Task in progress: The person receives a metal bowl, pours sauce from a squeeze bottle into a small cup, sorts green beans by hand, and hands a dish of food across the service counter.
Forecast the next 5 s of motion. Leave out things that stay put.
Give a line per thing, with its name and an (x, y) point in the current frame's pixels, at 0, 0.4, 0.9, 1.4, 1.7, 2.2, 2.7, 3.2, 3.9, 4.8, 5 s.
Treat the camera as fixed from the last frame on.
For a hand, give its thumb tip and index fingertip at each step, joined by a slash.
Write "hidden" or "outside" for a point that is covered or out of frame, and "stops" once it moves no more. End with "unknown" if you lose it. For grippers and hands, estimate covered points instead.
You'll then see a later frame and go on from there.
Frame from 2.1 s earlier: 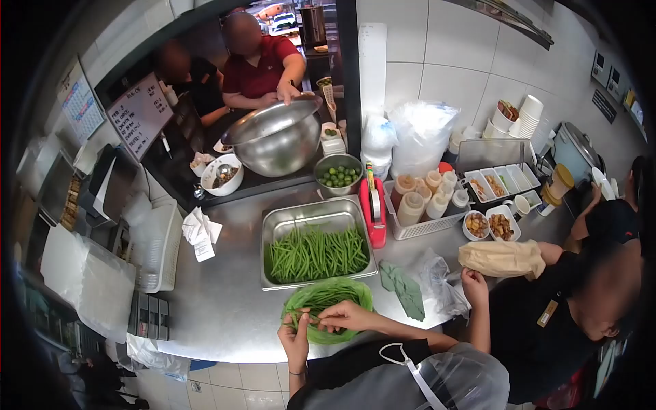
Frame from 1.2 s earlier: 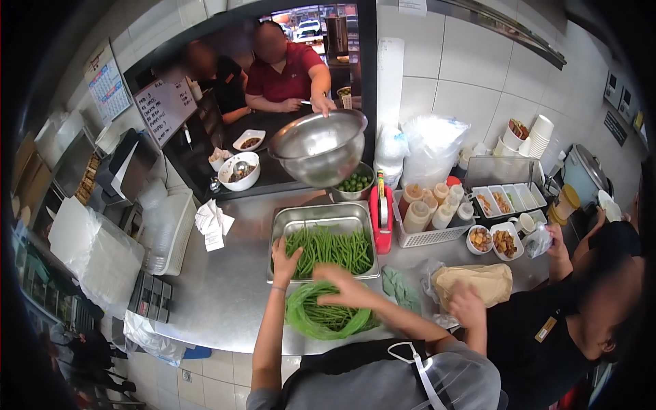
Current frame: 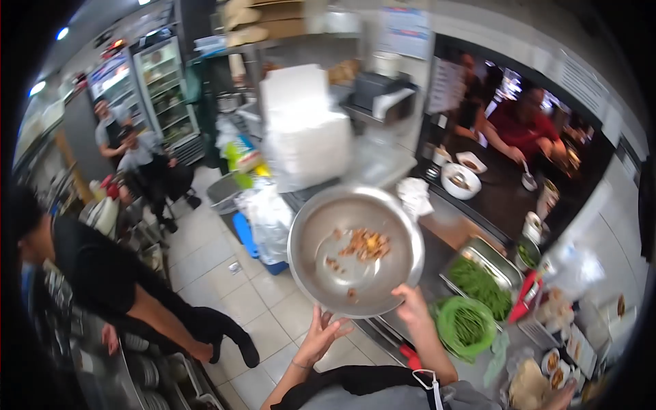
large metal bowl: (356, 251) (220, 276) (200, 194) (205, 120) (230, 103) hidden hidden hidden hidden hidden hidden
left hand: (338, 320)/(327, 294) (246, 322)/(253, 317) (206, 239)/(211, 237) (201, 139)/(209, 140) (224, 116)/(230, 118) unknown
right hand: (393, 289)/(392, 274) (274, 301)/(279, 280) (242, 224)/(248, 217) (251, 229)/(247, 231) (250, 218)/(248, 220) unknown

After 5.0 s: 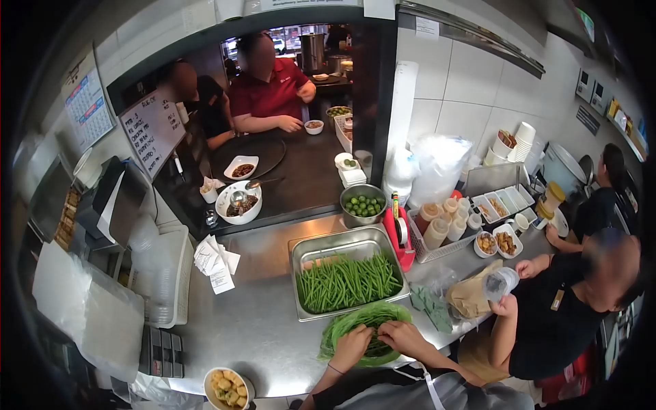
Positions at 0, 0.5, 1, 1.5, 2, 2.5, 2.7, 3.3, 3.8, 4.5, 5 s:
handful of green beans: hidden hidden hidden hidden (386, 337) (397, 333) (395, 331) (390, 321) (375, 324) (373, 328) (400, 323)
left hand: (371, 333)/(371, 329) (383, 330)/(381, 327) (350, 282)/(343, 271) (376, 346)/(379, 336) (386, 338)/(387, 329) (392, 335)/(393, 329) (390, 333)/(391, 327) (381, 322)/(380, 321) (379, 327)/(376, 327) (376, 323)/(376, 324) (387, 327)/(390, 322)
right hand: (381, 336)/(383, 331) (391, 327)/(389, 329) (383, 338)/(380, 331) (389, 335)/(389, 333) (394, 340)/(396, 332) (406, 338)/(411, 333) (409, 334)/(414, 330) (411, 326)/(412, 322) (387, 322)/(386, 318) (385, 338)/(389, 338) (416, 323)/(416, 323)

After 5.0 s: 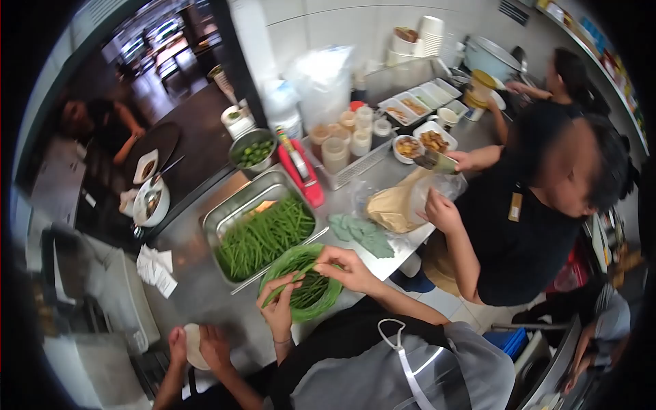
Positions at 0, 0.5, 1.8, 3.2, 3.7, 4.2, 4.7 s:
small clear sauce cup: hidden hidden hidden hidden (320, 186) (300, 273) (303, 268)
squeeze bottle of amber sauce: (364, 119) (364, 119) (364, 119) (364, 119) (364, 119) (363, 119) (383, 69)
handful of green beans: (300, 274) (257, 269) hidden hidden hidden hidden hidden
left hand: (289, 282)/(289, 275) (262, 269)/(266, 271) (279, 266)/(270, 252) (311, 256)/(299, 250) (334, 194)/(305, 178) (308, 274)/(301, 261) (314, 275)/(308, 274)
right hand: (318, 268)/(319, 269) (354, 228)/(351, 238) (360, 46)/(365, 33) (370, 43)/(381, 36) (337, 170)/(321, 152) (371, 123)/(363, 113) (386, 68)/(382, 53)

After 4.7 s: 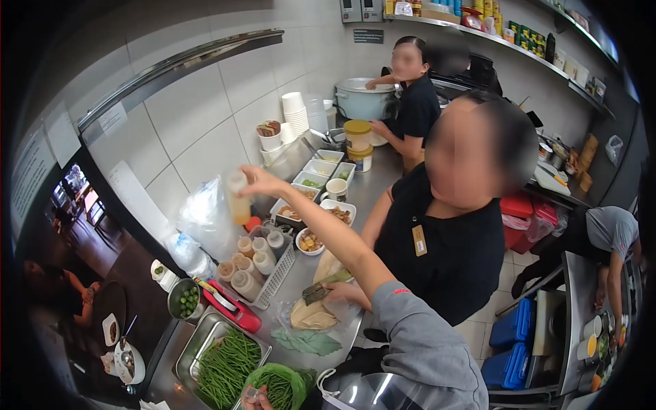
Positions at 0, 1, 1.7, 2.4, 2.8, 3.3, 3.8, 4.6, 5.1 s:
small clear sauce cup: (252, 395) (228, 347) (235, 334) (236, 334) (237, 333) (234, 332) (249, 352) (277, 362) (275, 362)
squeeze bottle of amber sauce: (239, 200) (238, 249) (238, 282) (238, 282) (250, 276) (225, 244) (260, 242) (257, 236) (257, 236)
left hand: (262, 397)/(260, 397) (244, 347)/(218, 333) (246, 331)/(226, 326) (246, 330)/(225, 326) (248, 327)/(229, 323) (245, 330)/(226, 323) (261, 351)/(244, 343) (287, 365)/(271, 352) (250, 383)/(248, 374)
right hand: (239, 200)/(234, 183) (229, 255)/(220, 220) (235, 307)/(229, 305) (235, 308)/(231, 306) (245, 302)/(236, 300) (234, 254)/(218, 228) (254, 233)/(255, 215) (284, 347)/(286, 354) (277, 352)/(281, 355)

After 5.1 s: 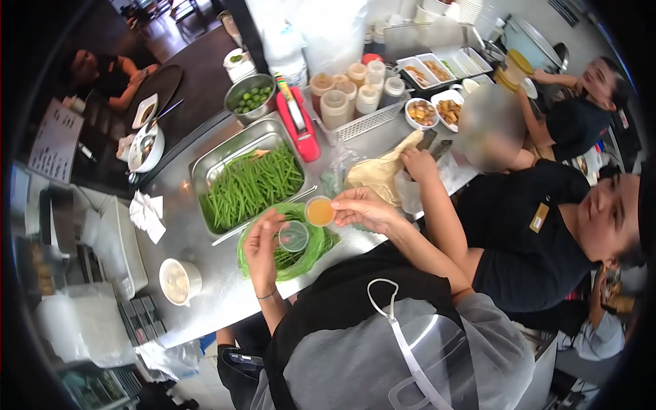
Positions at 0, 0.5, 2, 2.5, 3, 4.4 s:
small clear sauce cup: (320, 211) (292, 225) hidden hidden hidden hidden
clear sauce cup lid: (293, 237) (290, 223) hidden hidden hidden hidden
left hand: (273, 220)/(277, 207) (277, 224)/(287, 219) (222, 259)/(218, 260) unknown
right hand: (333, 201)/(332, 207) (296, 208)/(297, 217) (262, 68)/(276, 39) unknown

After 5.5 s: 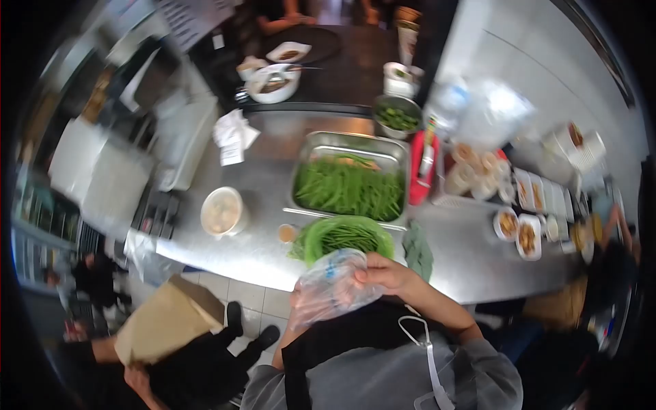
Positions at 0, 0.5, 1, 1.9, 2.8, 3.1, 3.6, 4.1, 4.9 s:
small clear sauce cup: (287, 234) (287, 234) (287, 235) (262, 228) (267, 239) (265, 240) hidden hidden hidden
clear sauce cup lid: (287, 232) (287, 232) (286, 232) (261, 226) (266, 237) (264, 238) hidden hidden hidden
small clear plastic bag: (333, 285) (294, 327) (289, 348) (262, 253) (259, 240) (253, 240) (261, 234) (256, 239) (246, 241)
left hand: (290, 291)/(316, 289) (286, 344)/(301, 346) (283, 360)/(284, 357) (259, 266)/(245, 251) (279, 250)/(258, 237) (278, 247)/(261, 239) (278, 250)/(262, 242) (278, 251)/(262, 243) (279, 238)/(261, 227)
right hand: (360, 280)/(347, 285) (291, 313)/(300, 311) (277, 235)/(266, 233) (252, 221)/(252, 219) (265, 239)/(262, 226) (247, 218)/(246, 220) (215, 231)/(212, 228) (251, 256)/(249, 244) (250, 257)/(242, 247)

